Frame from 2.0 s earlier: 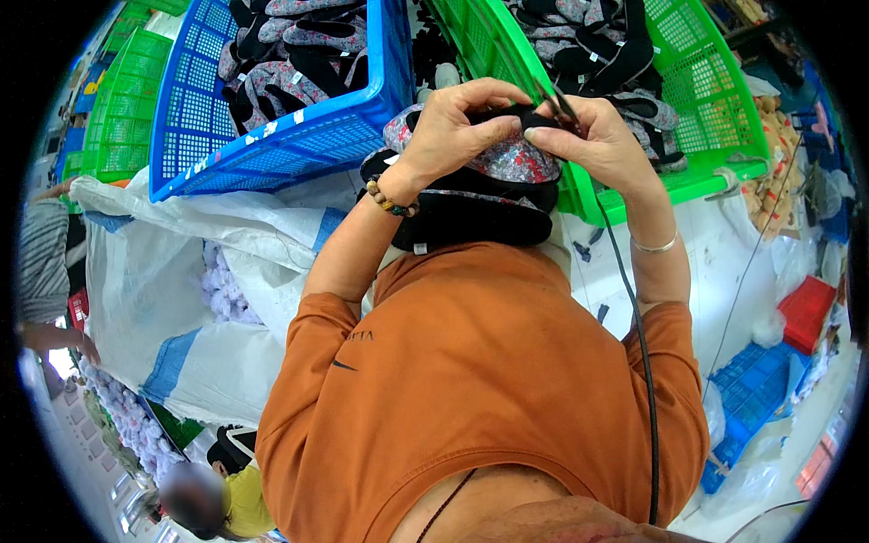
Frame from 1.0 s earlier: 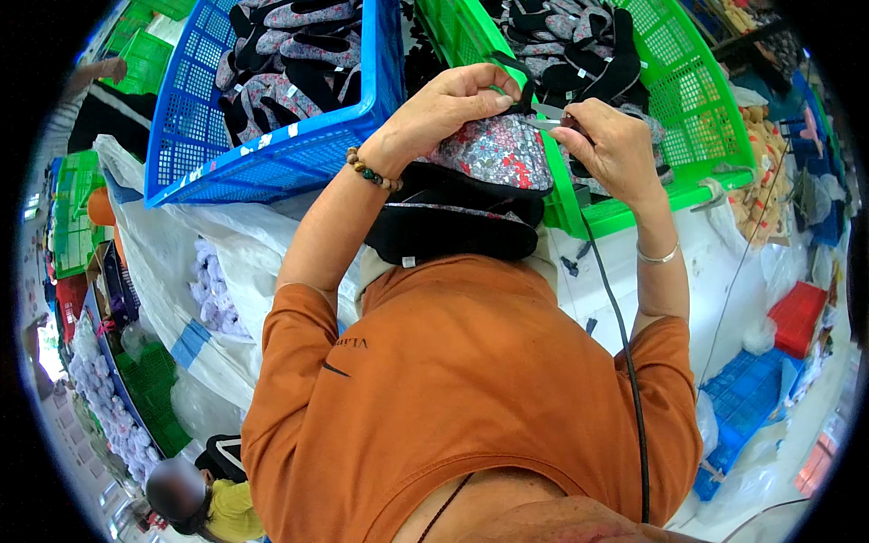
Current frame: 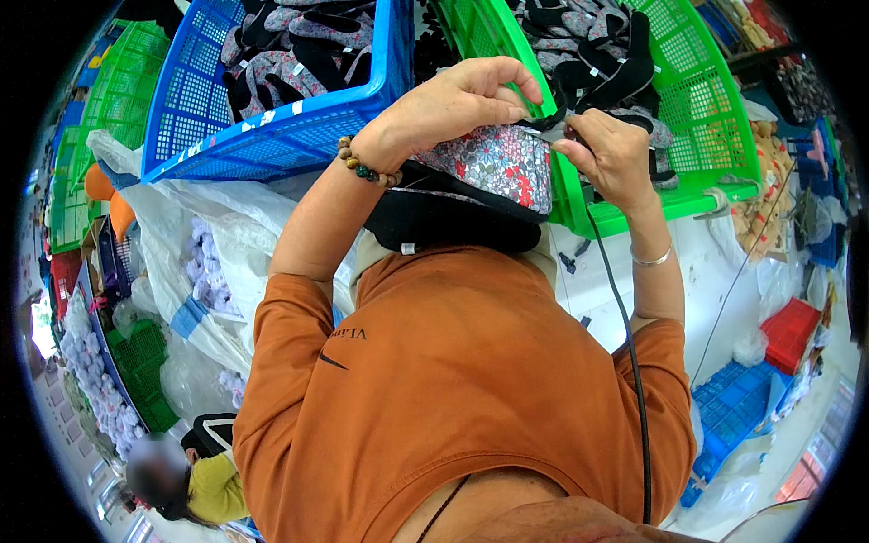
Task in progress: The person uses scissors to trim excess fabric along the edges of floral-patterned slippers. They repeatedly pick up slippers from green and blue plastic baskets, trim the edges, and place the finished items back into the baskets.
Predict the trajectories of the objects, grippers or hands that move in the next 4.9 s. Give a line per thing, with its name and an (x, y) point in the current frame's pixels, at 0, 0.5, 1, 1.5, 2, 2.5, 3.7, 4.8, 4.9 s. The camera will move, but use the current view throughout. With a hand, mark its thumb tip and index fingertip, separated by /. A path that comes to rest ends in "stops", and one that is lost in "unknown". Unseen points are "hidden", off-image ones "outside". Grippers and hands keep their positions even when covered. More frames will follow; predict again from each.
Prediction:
small thread scissors: (551, 133) (550, 133) (551, 135) (598, 91) (553, 116) (561, 85) (572, 122) (542, 87) (508, 91)
floral slipper with black sole: (489, 166) (487, 167) (487, 170) (485, 165) (475, 167) (460, 158) (473, 133) (425, 169) (418, 176)
left hand: (519, 115)/(532, 104) (520, 116)/(530, 106) (517, 118)/(527, 109) (508, 125)/(522, 102) (501, 147)/(512, 96) (472, 132)/(473, 83) (451, 102)/(447, 69) (433, 87)/(459, 59) (437, 88)/(464, 60)
right hand: (551, 145)/(574, 132) (552, 147)/(571, 134) (550, 147)/(572, 138) (598, 104)/(589, 114) (521, 143)/(522, 119) (535, 105)/(535, 108) (544, 120)/(552, 116) (479, 110)/(514, 66) (464, 117)/(492, 71)

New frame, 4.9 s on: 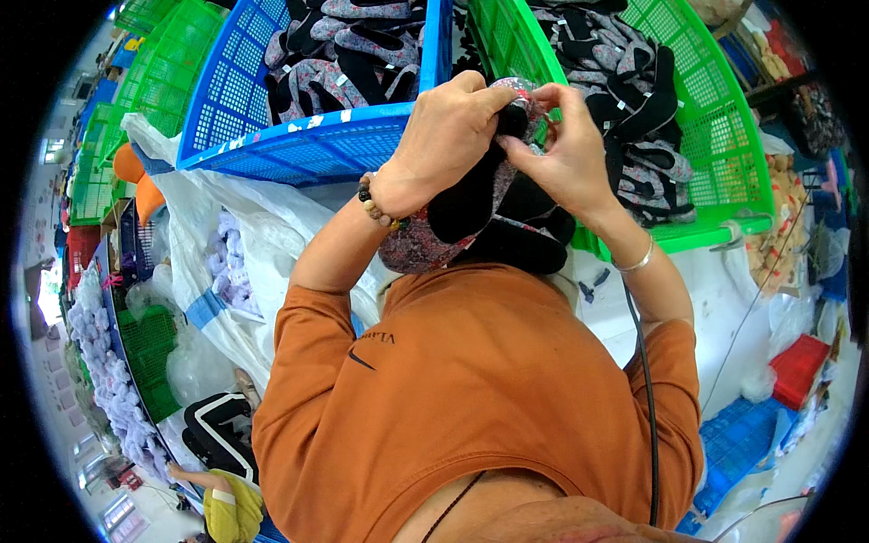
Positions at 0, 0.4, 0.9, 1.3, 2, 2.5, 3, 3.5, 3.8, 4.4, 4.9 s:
small thread scissors: (550, 119) (541, 124) (531, 118) (530, 154) (524, 151) (530, 136) (533, 134) (532, 138) (573, 105) (554, 109) (544, 112)
floral slipper with black sole: (464, 190) (467, 192) (460, 204) (460, 210) (465, 213) (466, 214) (468, 215) (464, 218) (459, 135) (421, 139) (473, 190)
left hand: (487, 111)/(514, 88) (481, 134)/(495, 121) (470, 148)/(487, 137) (479, 149)/(491, 141) (493, 152)/(501, 143) (499, 154)/(506, 145) (482, 177)/(491, 167) (475, 174)/(492, 162) (428, 102)/(437, 91) (348, 97)/(373, 87) (478, 207)/(476, 157)
right hand: (510, 140)/(537, 100) (519, 140)/(514, 124) (513, 144)/(513, 148) (508, 169)/(532, 162) (522, 160)/(554, 165) (519, 158)/(549, 149) (528, 166)/(521, 156) (524, 167)/(521, 158) (546, 130)/(544, 106) (538, 150)/(535, 126) (527, 129)/(523, 127)

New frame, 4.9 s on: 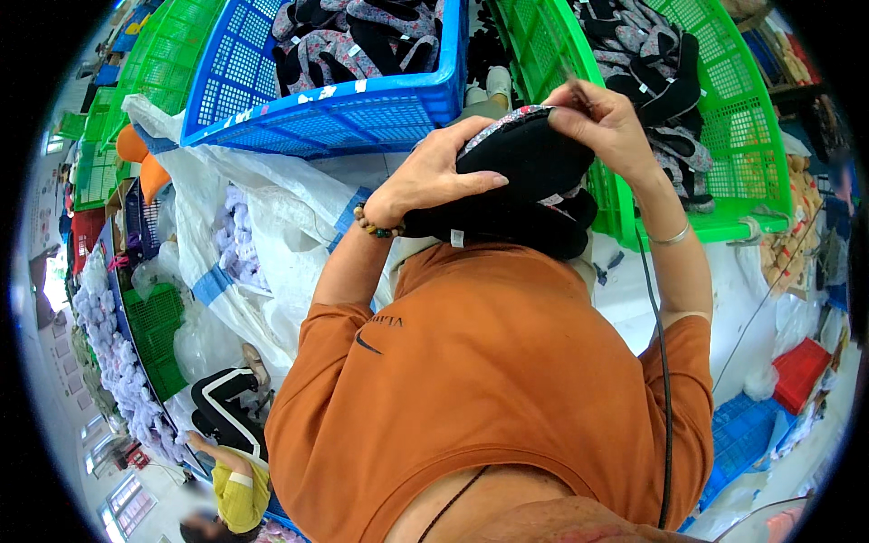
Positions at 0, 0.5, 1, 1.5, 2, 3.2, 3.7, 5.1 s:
small thread scissors: (578, 92) (582, 109) (563, 125) (569, 125) (600, 113) (590, 93) (598, 109) (563, 142)
floral slipper with black sole: (500, 170) (471, 155) (475, 158) (488, 160) (488, 156) (259, 31) hidden hidden
left hand: (505, 188)/(502, 134) (443, 129)/(466, 110) (448, 130)/(472, 111) (465, 131)/(490, 111) (469, 134)/(485, 107) (375, 4)/outside (476, 143)/(468, 122) (485, 128)/(483, 115)
right hand: (560, 108)/(555, 106) (572, 122)/(572, 117) (556, 147)/(576, 125) (564, 143)/(583, 124) (590, 127)/(603, 117) (579, 114)/(611, 113) (590, 120)/(616, 129) (528, 160)/(544, 124)

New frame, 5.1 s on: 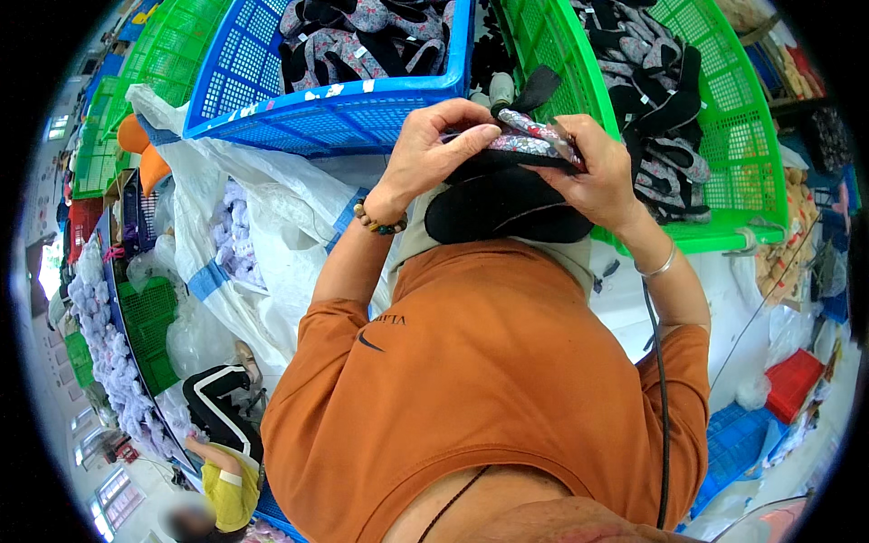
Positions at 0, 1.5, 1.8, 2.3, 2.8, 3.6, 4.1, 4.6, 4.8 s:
small thread scissors: (570, 149) hidden (593, 112) (614, 69) (593, 133) (589, 144) (593, 147) (595, 148) (618, 119)
floral slipper with black sole: (509, 147) (502, 153) (511, 150) (535, 156) (534, 150) (540, 174) stops
left hand: (494, 132)/(492, 119) (497, 100)/(510, 106) (507, 99)/(520, 103) (536, 109)/(540, 118) (530, 101)/(539, 106) (552, 121)/(559, 128) (558, 128)/(560, 138) stops
right hand: (535, 165)/(553, 130) (575, 108)/(579, 107) (556, 137)/(579, 118) (602, 83)/(612, 79) (590, 149)/(610, 147) (588, 158)/(616, 147) (592, 162)/(619, 153) (596, 158)/(623, 160) (613, 136)/(632, 145)

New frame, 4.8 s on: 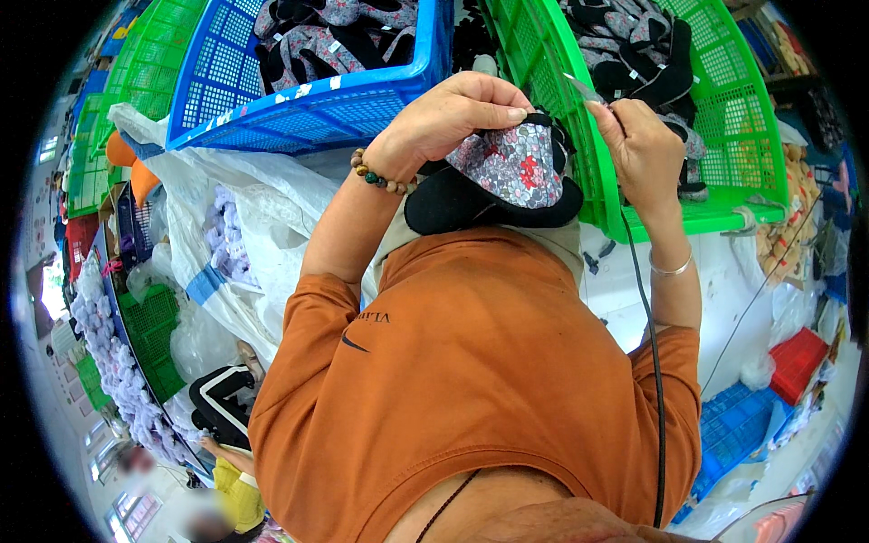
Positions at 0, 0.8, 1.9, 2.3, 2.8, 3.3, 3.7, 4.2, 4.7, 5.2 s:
small thread scissors: (592, 96) (550, 102) (601, 83) (569, 80) (555, 74) (512, 117) (567, 79) (562, 105) (539, 114) (553, 87)
floral slipper with black sole: (508, 166) (469, 127) (464, 126) (485, 154) (474, 154) (471, 157) (473, 151) (459, 146) (464, 150) (465, 152)
left hand: (520, 113)/(532, 117) (388, 88)/(412, 96) (342, 133)/(349, 139) (446, 200)/(457, 131) (477, 166)/(474, 122) (481, 162)/(473, 125) (477, 158)/(470, 116) (435, 143)/(465, 107) (444, 133)/(483, 120) (444, 133)/(483, 112)
right hand: (587, 116)/(610, 123) (551, 97)/(522, 111) (550, 103)/(556, 79) (526, 111)/(543, 105) (529, 103)/(562, 92) (505, 134)/(539, 125) (561, 94)/(588, 95) (548, 124)/(579, 116) (522, 138)/(554, 112) (537, 103)/(562, 100)

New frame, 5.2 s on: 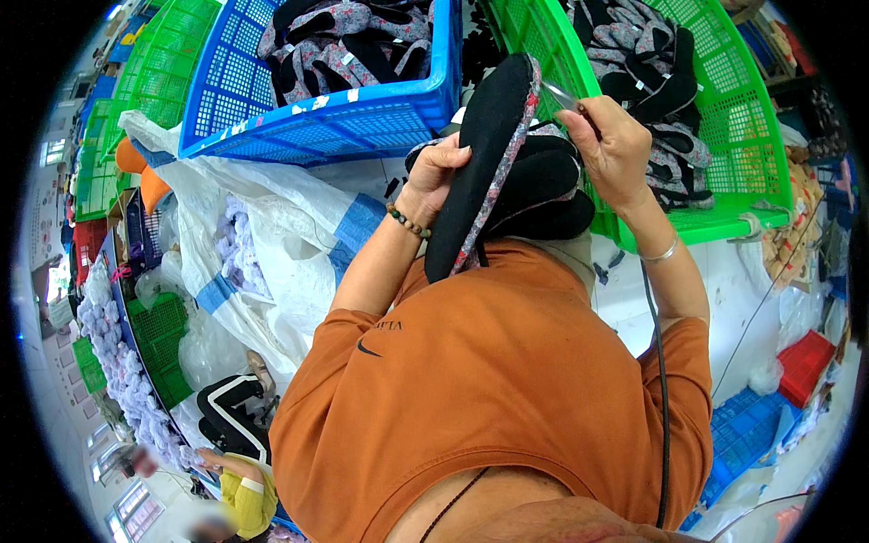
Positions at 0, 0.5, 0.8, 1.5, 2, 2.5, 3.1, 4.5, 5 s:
small thread scissors: (569, 103) (569, 105) (586, 97) (619, 86) (582, 127) (534, 105) (545, 137) (530, 138) (516, 142)
floral slipper with black sole: (483, 166) (514, 121) (547, 130) (563, 94) (500, 109) (522, 160) (509, 158) stops
left hand: (464, 148)/(500, 127) (479, 74)/(496, 72) (515, 122)/(522, 94) (515, 155)/(511, 145) (449, 105)/(446, 100) (458, 120)/(454, 96) (463, 137)/(468, 121) (464, 137)/(452, 130) (485, 148)/(461, 139)
right hand: (555, 119)/(577, 115) (545, 127)/(565, 107) (552, 107)/(549, 102) (584, 82)/(578, 83) (550, 139)/(556, 125) (517, 117)/(532, 109) (526, 149)/(537, 142) (525, 146)/(538, 143) (515, 163)/(534, 153)

